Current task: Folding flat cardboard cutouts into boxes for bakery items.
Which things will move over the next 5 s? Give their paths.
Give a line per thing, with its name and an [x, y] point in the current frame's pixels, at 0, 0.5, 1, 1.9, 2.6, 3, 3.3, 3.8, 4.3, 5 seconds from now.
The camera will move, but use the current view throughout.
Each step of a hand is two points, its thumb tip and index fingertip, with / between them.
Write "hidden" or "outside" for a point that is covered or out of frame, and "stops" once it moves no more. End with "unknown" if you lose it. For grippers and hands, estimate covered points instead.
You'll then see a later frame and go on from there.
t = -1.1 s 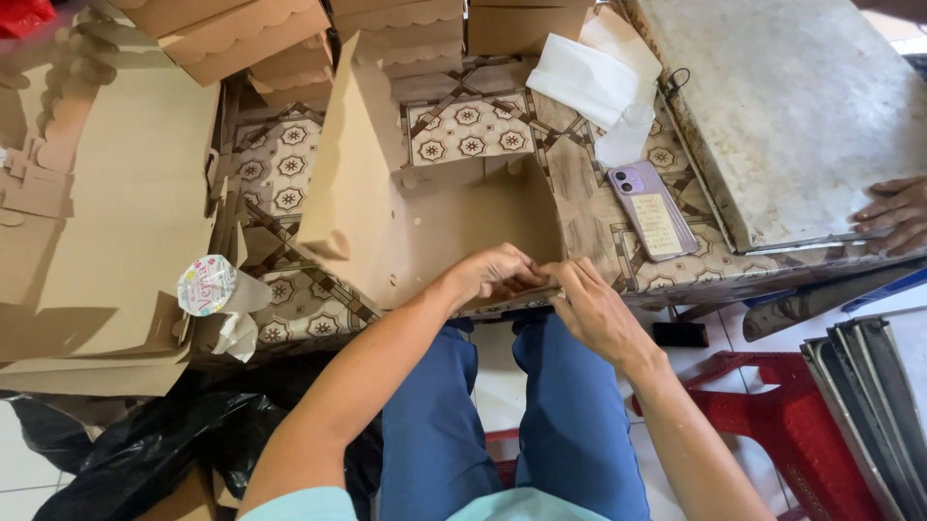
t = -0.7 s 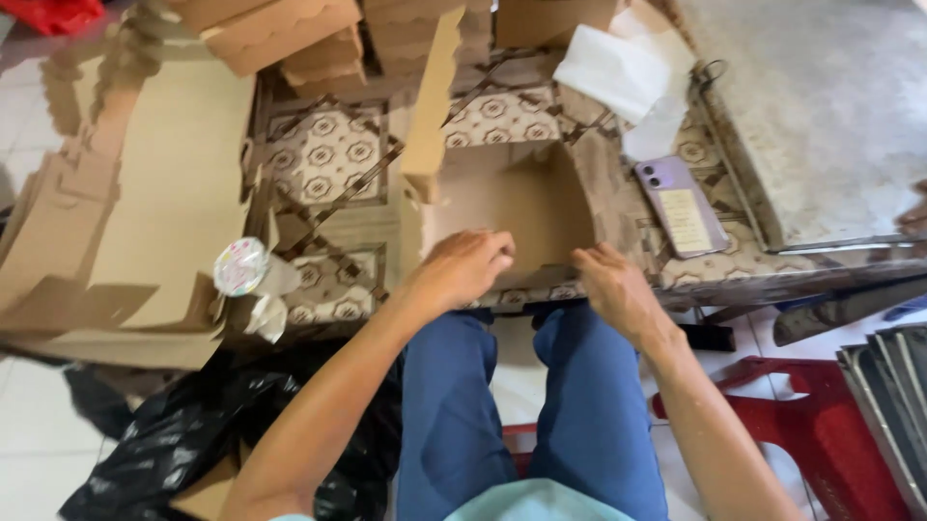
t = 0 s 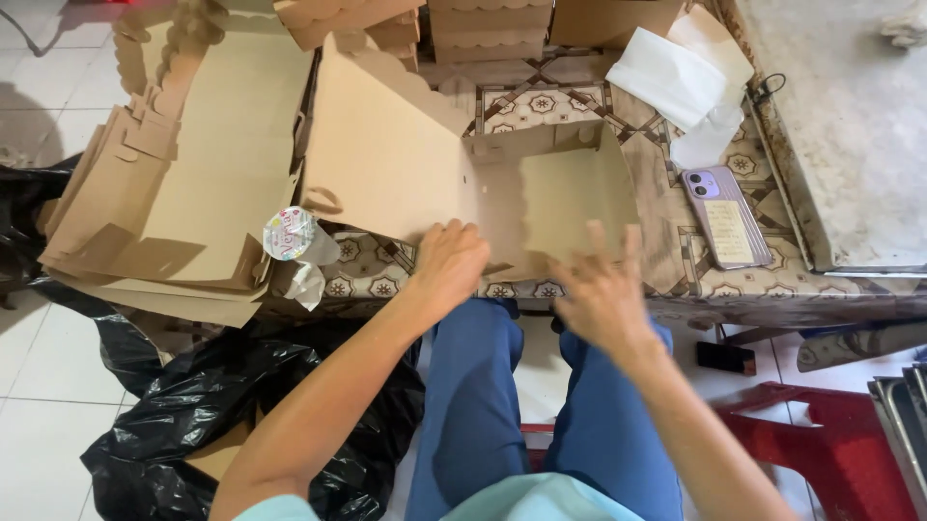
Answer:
brown cardboard bakery box with scalloped lid: [485, 195] [483, 184] [484, 188] [485, 187] [481, 180] [552, 185] [566, 177] [574, 180] [528, 192] [541, 195]
left hand: [466, 268]/[470, 259] [488, 253]/[492, 255] [502, 259]/[505, 256] [495, 258]/[503, 261] [515, 199]/[521, 195] [441, 262]/[432, 180] [536, 222]/[551, 159] [526, 203]/[554, 173] [456, 165]/[425, 160] [390, 129]/[430, 68]
right hand: [574, 289]/[561, 275] [505, 272]/[509, 282] [510, 265]/[514, 273] [516, 281]/[521, 258] [517, 275]/[518, 280] [538, 281]/[529, 265] [525, 277]/[529, 239] [537, 255]/[532, 237] [478, 299]/[445, 254] [588, 185]/[602, 132]

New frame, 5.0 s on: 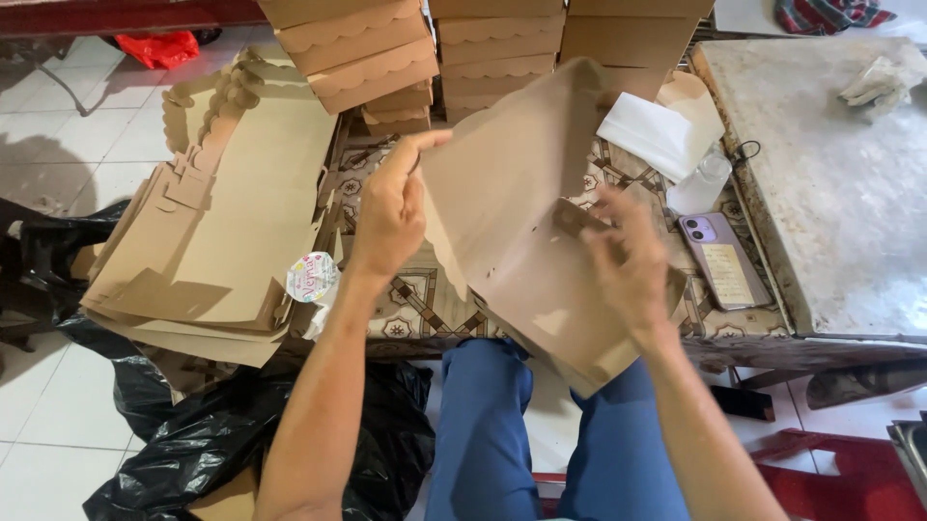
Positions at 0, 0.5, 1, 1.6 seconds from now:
brown cardboard bakery box with scalloped lid: [543, 239] [552, 243] [561, 267] [555, 266]
left hand: [411, 182]/[447, 133] [465, 126]/[478, 116] [480, 166]/[485, 159] [472, 159]/[439, 132]
right hand: [586, 231]/[596, 185] [682, 142]/[683, 123] [720, 167]/[713, 171] [674, 253]/[674, 226]

